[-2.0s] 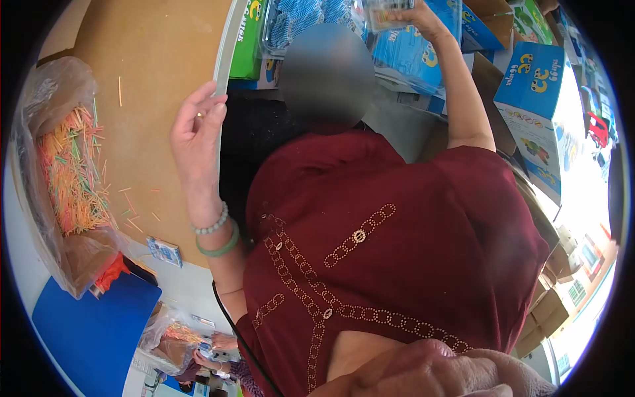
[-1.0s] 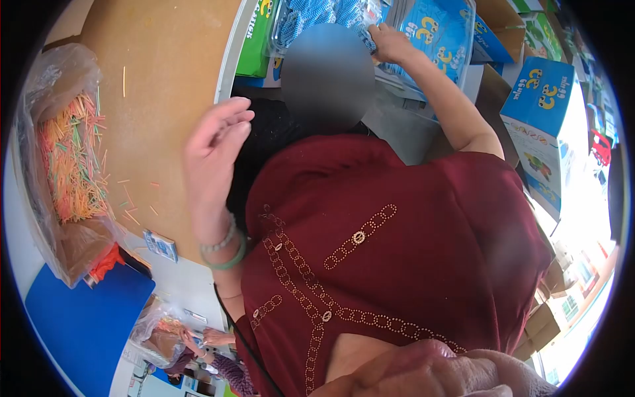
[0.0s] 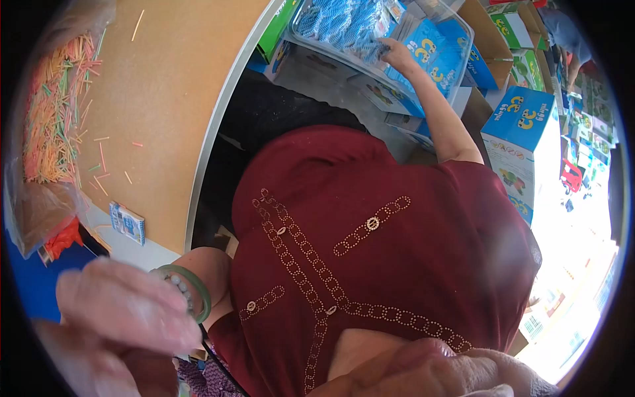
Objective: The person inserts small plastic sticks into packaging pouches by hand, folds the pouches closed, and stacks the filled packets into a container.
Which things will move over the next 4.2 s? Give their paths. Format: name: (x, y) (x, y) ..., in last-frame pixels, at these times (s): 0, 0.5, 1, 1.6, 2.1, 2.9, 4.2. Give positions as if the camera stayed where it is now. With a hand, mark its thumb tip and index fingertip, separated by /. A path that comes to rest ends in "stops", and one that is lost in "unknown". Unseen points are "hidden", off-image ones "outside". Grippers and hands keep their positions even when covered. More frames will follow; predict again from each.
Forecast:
right hand: (382, 57)/(376, 40) (388, 49)/(389, 35) (383, 58)/(384, 45) (384, 53)/(380, 42) (395, 59)/(399, 61) (380, 62)/(382, 65) (418, 1)/outside

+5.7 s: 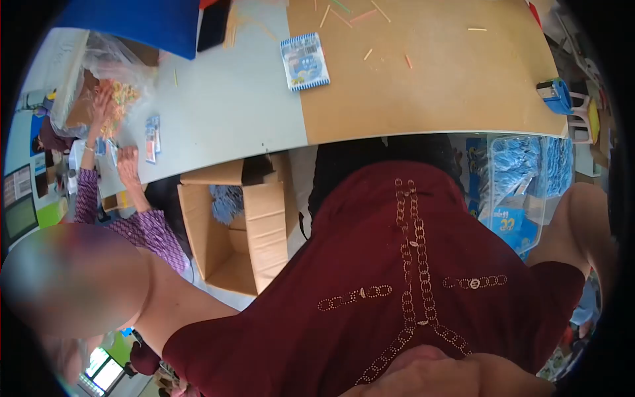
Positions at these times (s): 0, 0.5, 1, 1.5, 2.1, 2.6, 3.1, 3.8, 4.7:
blue-and-white packaging pouch: (305, 62) (305, 62) (305, 62) (303, 60) (251, 54) (306, 44) (312, 54) (302, 58) (313, 45)
blue-and-white packaging pouch: hidden hidden hidden hidden (302, 47) (315, 62) (317, 59) (315, 65) (319, 53)
small bunch of colored plastic sticks: hidden hidden hidden hidden hidden outside (389, 9) (390, 17) outside
right hand: outside (527, 368)/(527, 381) (532, 1)/outside outside outside (400, 2)/outside (405, 5)/(400, 1) (405, 22)/(401, 8) outside

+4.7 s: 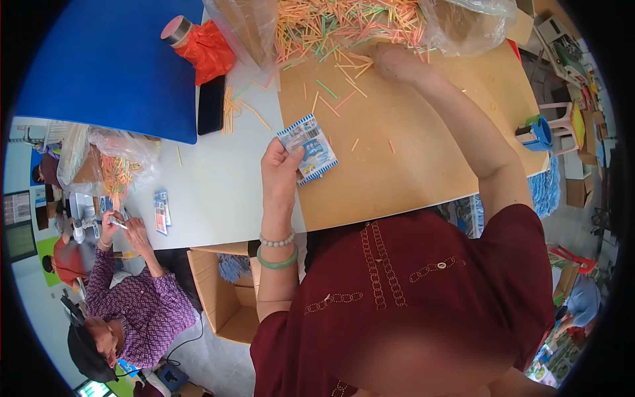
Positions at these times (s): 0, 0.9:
blue-and-white packaging pouch: (306, 146) (302, 158)
left hand: (300, 148)/(303, 137) (295, 162)/(296, 147)
right hand: (377, 62)/(375, 55) (355, 67)/(363, 54)

